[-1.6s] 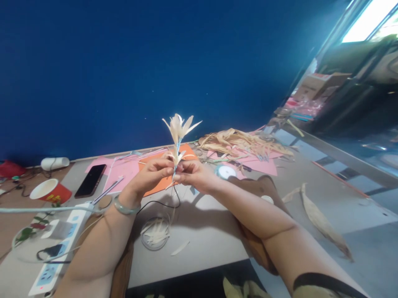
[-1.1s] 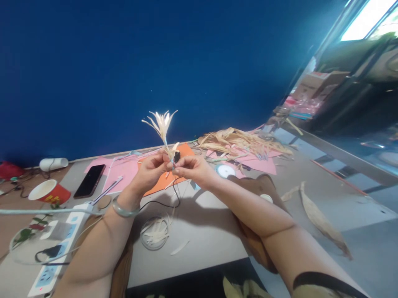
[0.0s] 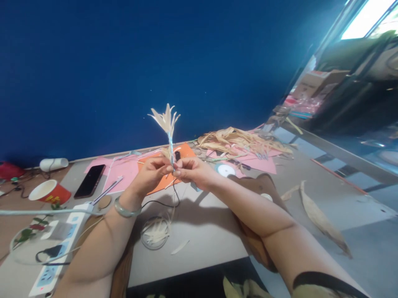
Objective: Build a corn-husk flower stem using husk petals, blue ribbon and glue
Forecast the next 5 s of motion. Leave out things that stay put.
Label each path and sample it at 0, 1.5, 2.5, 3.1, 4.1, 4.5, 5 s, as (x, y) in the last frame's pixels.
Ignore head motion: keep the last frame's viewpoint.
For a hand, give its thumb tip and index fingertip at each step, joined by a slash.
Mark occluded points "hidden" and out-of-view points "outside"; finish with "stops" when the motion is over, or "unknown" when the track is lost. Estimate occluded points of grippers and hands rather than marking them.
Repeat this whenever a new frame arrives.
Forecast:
corn-husk flower stem: (170, 141) (169, 140) (167, 140) (164, 137) (162, 136) (166, 137) (171, 139)
light blue ribbon: (193, 185) (192, 183) (192, 182) (175, 165) (179, 165) (181, 168) (179, 171)
left hand: (173, 167)/(174, 168) (174, 163)/(176, 162) (174, 157)/(176, 161) (172, 158)/(170, 163) (167, 158)/(163, 165) (170, 160)/(167, 167) (174, 163)/(171, 171)
right hand: (174, 172)/(180, 174) (171, 167)/(175, 170) (172, 166)/(177, 169) (170, 166)/(175, 168) (177, 171)/(176, 157) (178, 174)/(180, 172) (180, 167)/(185, 162)

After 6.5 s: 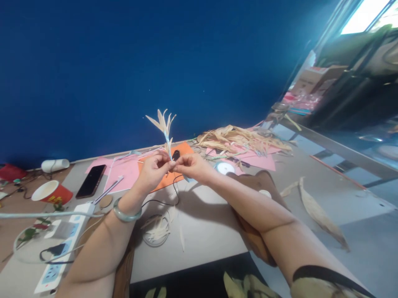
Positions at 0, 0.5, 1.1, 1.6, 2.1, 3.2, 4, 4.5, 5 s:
corn-husk flower stem: (168, 141) (167, 139) (165, 139) (159, 139) (168, 136) (158, 138) (163, 135) (160, 136) (159, 135)
left hand: (177, 160)/(169, 167) (177, 161)/(173, 162) (175, 160)/(176, 162) (176, 159)/(168, 166) (175, 163)/(180, 158) (176, 158)/(168, 164) (175, 159)/(172, 165) stops

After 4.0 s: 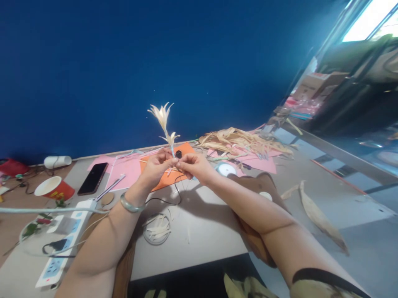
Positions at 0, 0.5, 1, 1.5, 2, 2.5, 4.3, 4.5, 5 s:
corn-husk flower stem: (167, 135) (164, 136) (163, 134) (174, 130) (173, 132) (170, 134) stops
light blue ribbon: (187, 174) (187, 174) (188, 174) (191, 173) (196, 175) (192, 173) (202, 177) (199, 176) (198, 175)
small husk petal sprig: hidden hidden hidden hidden hidden hidden hidden (232, 147) (185, 151)
left hand: (179, 158)/(175, 165) (179, 160)/(172, 165) (181, 160)/(174, 166) (182, 167)/(185, 155) (184, 167)/(181, 162) (181, 162)/(178, 162) stops
right hand: (174, 163)/(180, 166) (174, 164)/(180, 167) (175, 163)/(179, 167) (177, 160)/(182, 164) (175, 162)/(183, 163) (175, 163)/(181, 164) (236, 161)/(237, 160) (237, 151)/(240, 152) (184, 162)/(186, 162)

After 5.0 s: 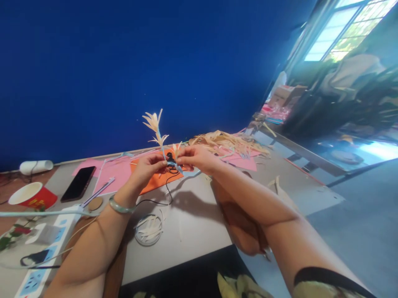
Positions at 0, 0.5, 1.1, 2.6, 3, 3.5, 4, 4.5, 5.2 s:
corn-husk flower stem: (159, 137) (161, 137) (163, 138) (166, 137) (163, 137) (159, 132) (152, 130) (157, 130) (159, 133)
light blue ribbon: (188, 174) (185, 172) (183, 173) (186, 173) (173, 163) (181, 153) (199, 129) (193, 170) (177, 165)
small husk petal sprig: (176, 151) (170, 154) (170, 154) (172, 154) (169, 153) (165, 150) (158, 147) (165, 149) (167, 150)
left hand: (171, 162)/(168, 161) (172, 163)/(170, 162) (173, 164)/(170, 163) (176, 166)/(173, 164) (173, 164)/(169, 162) (169, 161)/(164, 160) (162, 158)/(157, 154) (166, 163)/(163, 159) (169, 163)/(166, 160)
right hand: (175, 161)/(177, 162) (168, 162)/(171, 163) (167, 162)/(173, 161) (171, 168)/(172, 168) (173, 161)/(179, 163) (184, 155)/(185, 156) (216, 120)/(218, 118) (181, 164)/(177, 161) (169, 156)/(173, 161)

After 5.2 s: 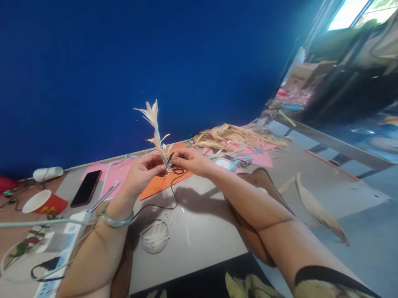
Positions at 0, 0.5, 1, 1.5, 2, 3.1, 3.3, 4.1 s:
corn-husk flower stem: (157, 134) (159, 134) (164, 134) (167, 136) (164, 137) (158, 139) stops
light blue ribbon: (179, 168) (178, 167) (176, 168) (181, 162) (233, 166) stops
small husk petal sprig: (167, 152) (168, 153) (171, 155) (174, 156) (172, 155) stops
left hand: (170, 166)/(167, 163) (171, 167)/(168, 164) (173, 169)/(173, 163) (174, 170)/(173, 169) (175, 168)/(172, 166) (172, 170)/(168, 167) (170, 172)/(168, 168) (173, 171)/(170, 165)
right hand: (170, 159)/(175, 164) (171, 168)/(172, 165) (169, 160)/(172, 170) (171, 169)/(170, 171) (173, 170)/(172, 171) (169, 166)/(173, 168) (168, 166)/(173, 169) (168, 167)/(169, 167)

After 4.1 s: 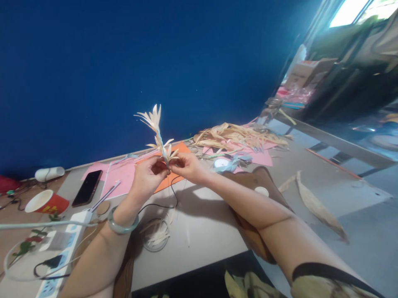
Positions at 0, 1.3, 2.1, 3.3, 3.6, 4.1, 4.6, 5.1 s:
corn-husk flower stem: (159, 138) (164, 140) (152, 141) (152, 148) (144, 148) (157, 134) (161, 137) (151, 141)
small husk petal sprig: (169, 154) (170, 155) (168, 153) (163, 155) (159, 154) (163, 149) (165, 148) (162, 154)
left hand: (173, 170)/(170, 164) (167, 168)/(169, 162) (173, 161)/(166, 165) (167, 164)/(164, 169) (169, 160)/(165, 168) (169, 163)/(167, 165) (171, 170)/(167, 171) (172, 163)/(164, 167)
right hand: (168, 167)/(168, 166) (170, 167)/(171, 170) (171, 166)/(174, 170) (167, 169)/(171, 171) (167, 168)/(172, 171) (168, 166)/(171, 169) (166, 171)/(170, 174) (166, 167)/(173, 171)

